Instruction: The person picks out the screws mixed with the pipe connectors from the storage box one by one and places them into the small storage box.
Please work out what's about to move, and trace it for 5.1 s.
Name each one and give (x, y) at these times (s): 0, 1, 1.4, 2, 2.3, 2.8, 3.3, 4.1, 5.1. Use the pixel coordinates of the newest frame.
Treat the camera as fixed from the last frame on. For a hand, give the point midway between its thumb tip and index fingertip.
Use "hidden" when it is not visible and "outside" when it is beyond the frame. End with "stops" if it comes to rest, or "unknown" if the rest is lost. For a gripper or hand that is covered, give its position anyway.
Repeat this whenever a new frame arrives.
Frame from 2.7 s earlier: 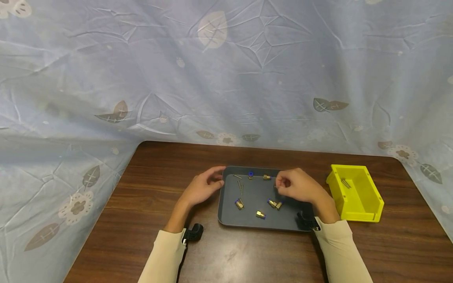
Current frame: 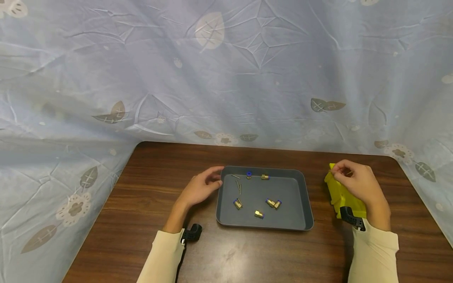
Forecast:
right hand: (322, 171) (334, 172) (331, 170) (314, 168) (306, 169) (287, 172) (270, 177) (248, 180) (236, 188)

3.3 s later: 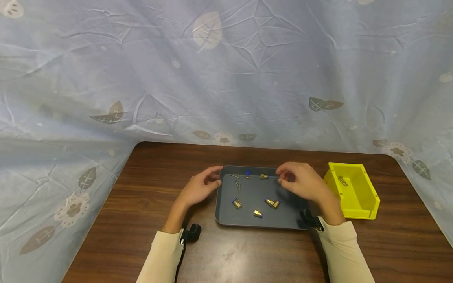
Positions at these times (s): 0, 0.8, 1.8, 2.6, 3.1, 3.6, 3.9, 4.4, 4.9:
thin metal screw: (240, 187) (240, 187) (239, 188) (248, 195) (253, 192) (257, 190) (261, 190) (268, 188) (274, 185)
right hand: (269, 176) (247, 180) (235, 187) (245, 189) (252, 189) (257, 188) (258, 188) (265, 186) (271, 184)

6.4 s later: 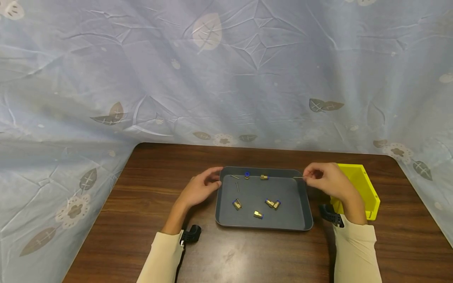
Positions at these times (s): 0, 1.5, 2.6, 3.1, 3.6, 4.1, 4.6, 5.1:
thin metal screw: (298, 178) (332, 174) (349, 176) hidden hidden hidden hidden hidden
right hand: (295, 177) (325, 174) (344, 172) (343, 172) (339, 168) (317, 162) (302, 163) (285, 167)

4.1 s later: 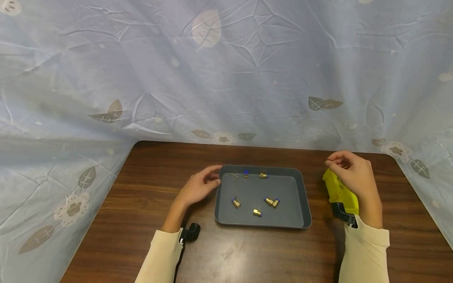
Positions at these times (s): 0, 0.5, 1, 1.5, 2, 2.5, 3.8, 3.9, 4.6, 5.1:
thin metal screw: (236, 193) (236, 193) (236, 193) (236, 193) (236, 193) (236, 193) (244, 200) (244, 200) (251, 191) (262, 188)
right hand: (316, 161) (301, 161) (284, 165) (263, 173) (247, 181) (234, 182) (240, 194) (242, 194) (250, 188) (260, 186)

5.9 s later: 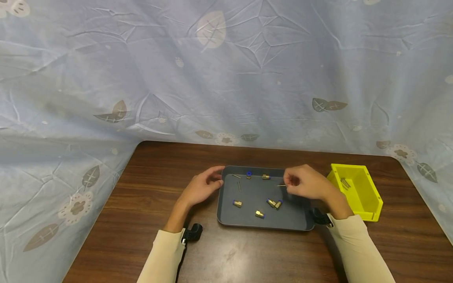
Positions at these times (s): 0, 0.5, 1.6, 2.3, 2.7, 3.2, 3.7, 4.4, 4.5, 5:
thin metal screw: (282, 186) (293, 184) (320, 179) (339, 180) (351, 180) (349, 179) hidden hidden hidden hidden
right hand: (279, 185) (288, 184) (316, 180) (331, 179) (344, 179) (341, 178) (339, 177) (321, 172) (315, 173) (295, 174)

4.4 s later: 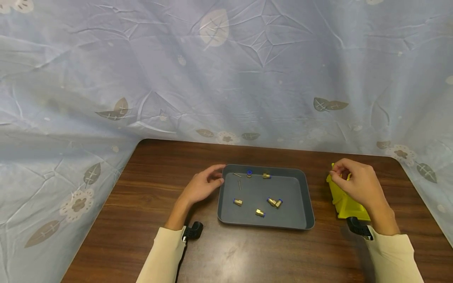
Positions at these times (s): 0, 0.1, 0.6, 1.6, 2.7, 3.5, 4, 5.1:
thin metal screw: (240, 183) (240, 183) (240, 183) (240, 183) (240, 183) (240, 184) (244, 185) (250, 186)
right hand: (321, 172) (315, 172) (295, 173) (262, 169) (239, 180) (234, 184) (236, 184) (246, 184)

